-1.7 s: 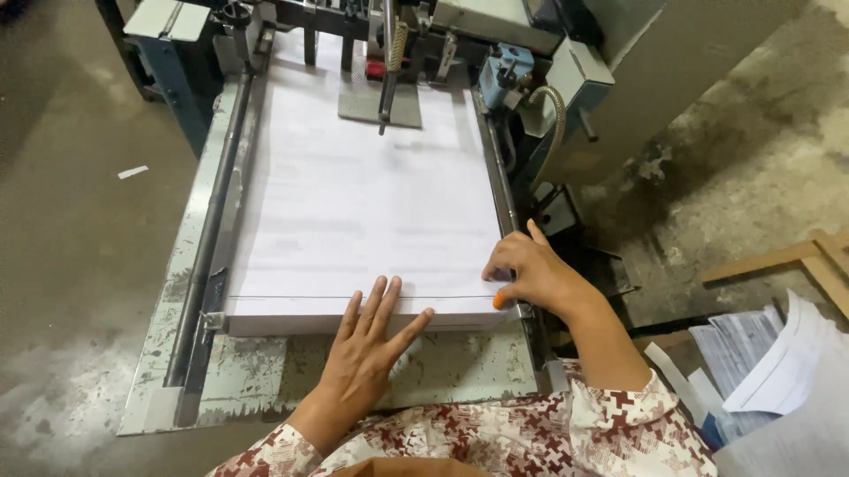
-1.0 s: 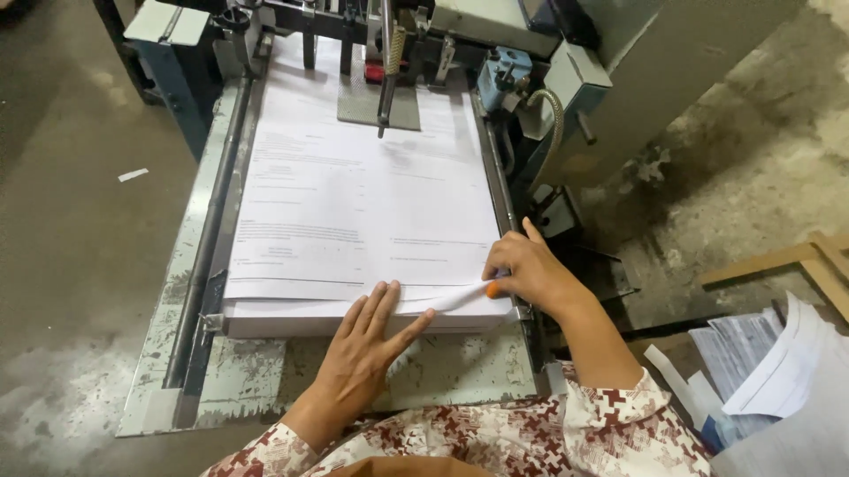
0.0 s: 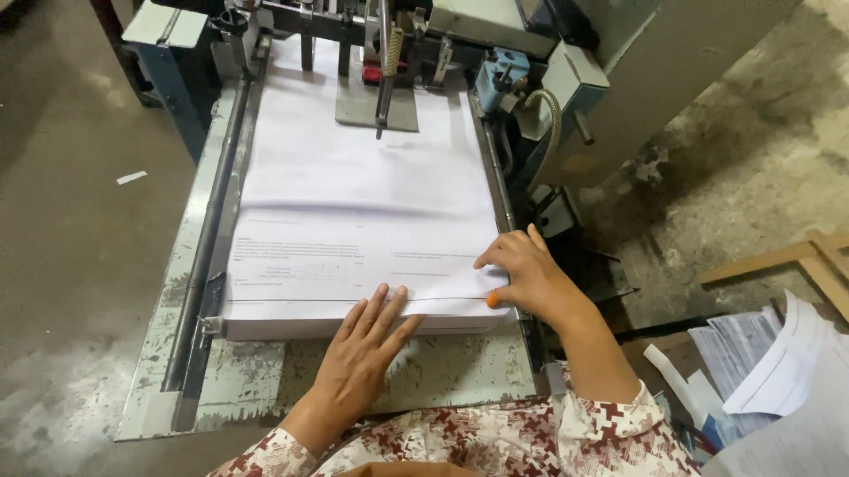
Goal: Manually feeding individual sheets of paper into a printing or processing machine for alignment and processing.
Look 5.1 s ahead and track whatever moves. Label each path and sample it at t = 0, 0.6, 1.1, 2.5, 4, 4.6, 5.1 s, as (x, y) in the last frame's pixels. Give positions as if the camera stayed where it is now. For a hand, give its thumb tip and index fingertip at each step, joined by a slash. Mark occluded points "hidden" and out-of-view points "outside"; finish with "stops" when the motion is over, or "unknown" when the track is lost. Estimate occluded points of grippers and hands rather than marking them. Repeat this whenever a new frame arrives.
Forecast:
left hand: (364, 359)/(421, 312) (365, 355)/(421, 312) (370, 353)/(426, 309) (340, 355)/(404, 309) (344, 353)/(405, 313) (343, 355)/(404, 313) (358, 352)/(405, 311)
right hand: (487, 307)/(476, 273) (489, 303)/(487, 289) (492, 311)/(487, 288) (489, 309)/(486, 285) (480, 290)/(486, 286) stops

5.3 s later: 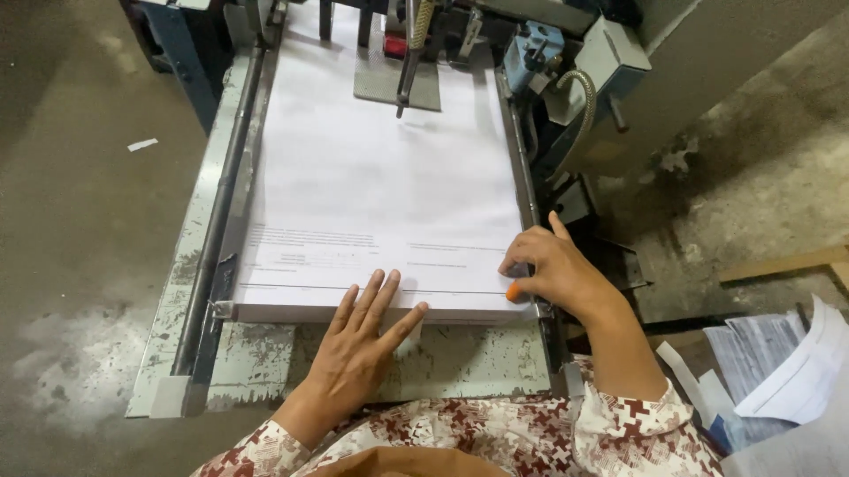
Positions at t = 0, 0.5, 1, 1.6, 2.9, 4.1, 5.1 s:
left hand: (377, 341)/(423, 303) (360, 346)/(426, 305) (365, 349)/(425, 306) (371, 344)/(428, 306) (363, 346)/(431, 307) (374, 345)/(427, 306) (388, 345)/(432, 308)

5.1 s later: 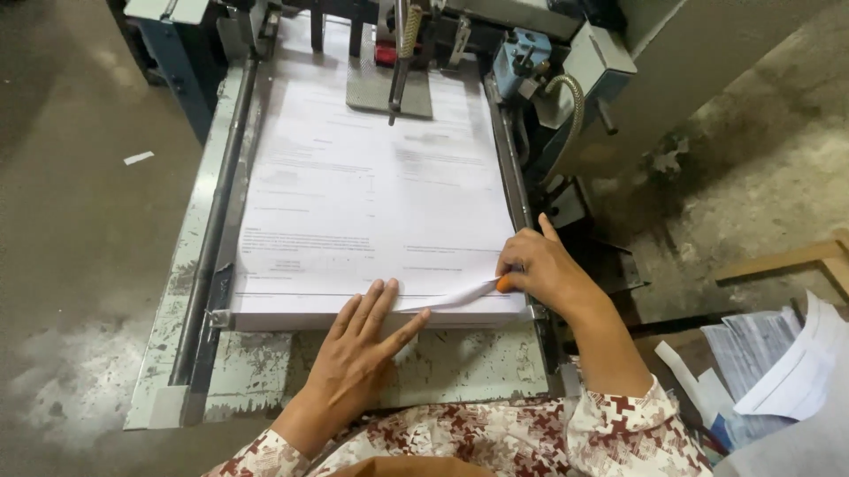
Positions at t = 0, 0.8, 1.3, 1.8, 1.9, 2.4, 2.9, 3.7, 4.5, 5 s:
right hand: (497, 287)/(502, 284) (499, 308)/(498, 287) (501, 309)/(498, 286) (503, 303)/(498, 284) (503, 305)/(502, 283) (502, 302)/(502, 283) (502, 305)/(498, 283) (499, 287)/(500, 279) (502, 290)/(502, 281) (501, 282)/(502, 278)

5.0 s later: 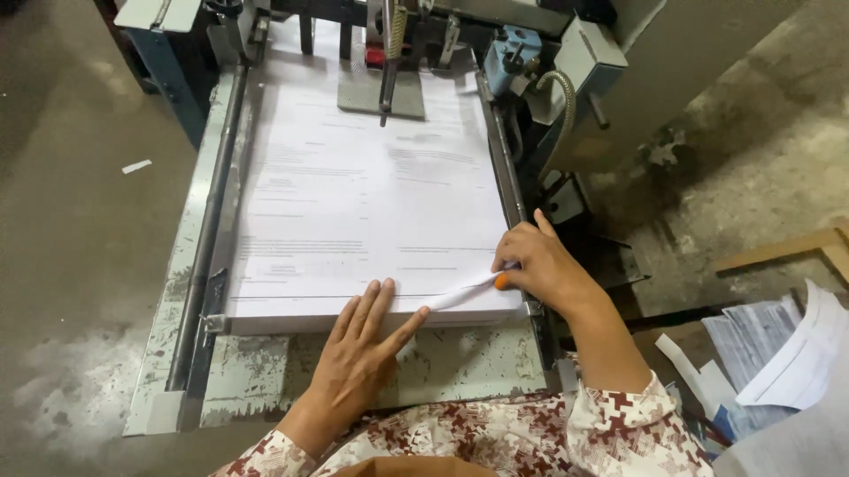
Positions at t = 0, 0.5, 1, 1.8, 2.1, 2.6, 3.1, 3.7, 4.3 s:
printed white paper sheets: (371, 193) (372, 193) (380, 197) stops
right hand: (496, 282)/(496, 278) (494, 284)/(498, 277) (503, 280)/(501, 282) (507, 296)/(502, 281) (502, 286)/(502, 278) (499, 286)/(502, 279) (503, 286)/(503, 277) (502, 283)/(502, 279) (509, 289)/(502, 278)

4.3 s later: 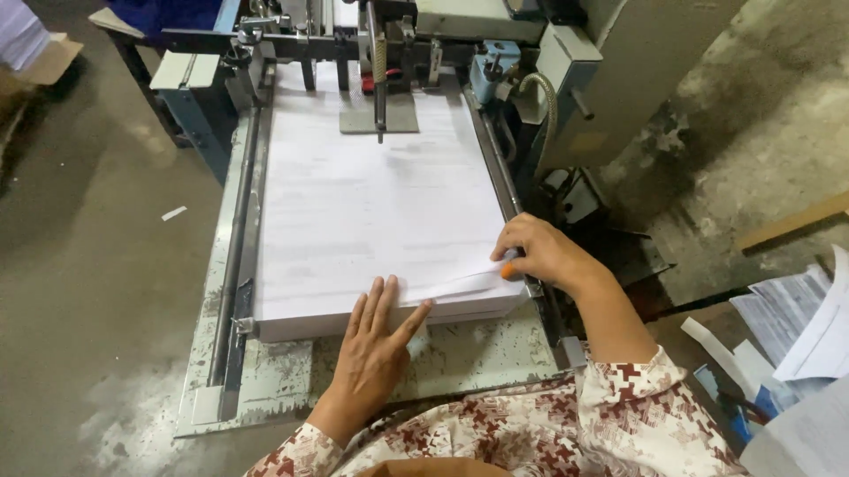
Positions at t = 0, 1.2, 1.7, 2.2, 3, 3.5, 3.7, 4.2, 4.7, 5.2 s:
printed white paper sheets: (378, 204) (379, 207) (377, 207) (378, 209) (377, 205) (387, 206) (395, 204) (406, 204) (424, 212) (421, 215)
left hand: (389, 343)/(425, 299) (399, 341)/(429, 304) (395, 344)/(428, 301) (394, 342)/(431, 301) (402, 338)/(435, 305) (408, 336)/(437, 302) (402, 342)/(440, 301) (414, 339)/(446, 304) (425, 347)/(450, 305) (429, 345)/(451, 306)
right hand: (503, 274)/(496, 265) (507, 288)/(498, 268) (504, 291)/(495, 265) (505, 293)/(495, 268) (498, 275)/(499, 269) (503, 278)/(503, 271) (507, 275)/(506, 267) (508, 273)/(510, 266) (515, 283)/(514, 268) (525, 294)/(514, 266)

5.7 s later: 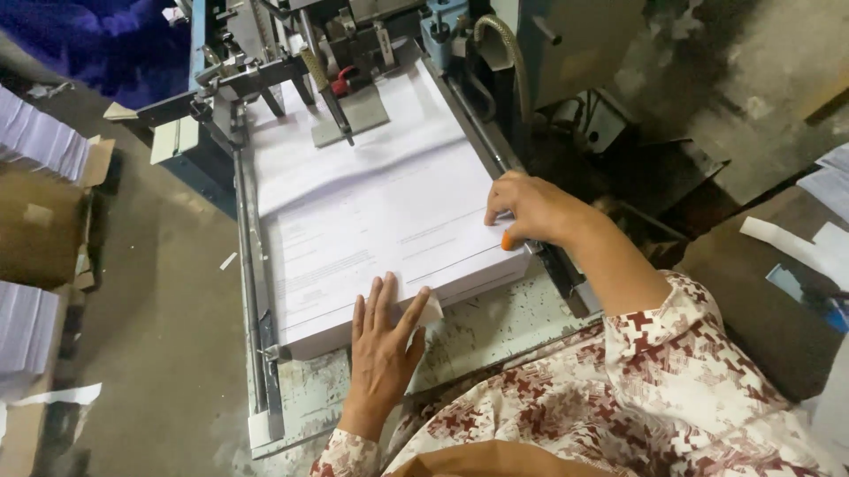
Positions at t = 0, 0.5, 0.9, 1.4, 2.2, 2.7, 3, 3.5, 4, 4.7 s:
printed white paper sheets: (379, 208) (376, 207) (372, 206) (369, 207) (363, 208) stops
left hand: (423, 328)/(423, 289) (417, 326)/(419, 289) (421, 329)/(418, 293) (425, 330)/(417, 291) (419, 331)/(414, 291) (422, 332)/(413, 292) (418, 330)/(410, 292) (411, 330)/(407, 294) (403, 332)/(410, 297) (402, 332)/(412, 295)
right hand: (508, 252)/(491, 230) (508, 254)/(487, 229) (497, 238)/(489, 234) (496, 238)/(490, 234) (496, 254)/(487, 235) (502, 254)/(490, 234) (497, 245)/(485, 235) stops

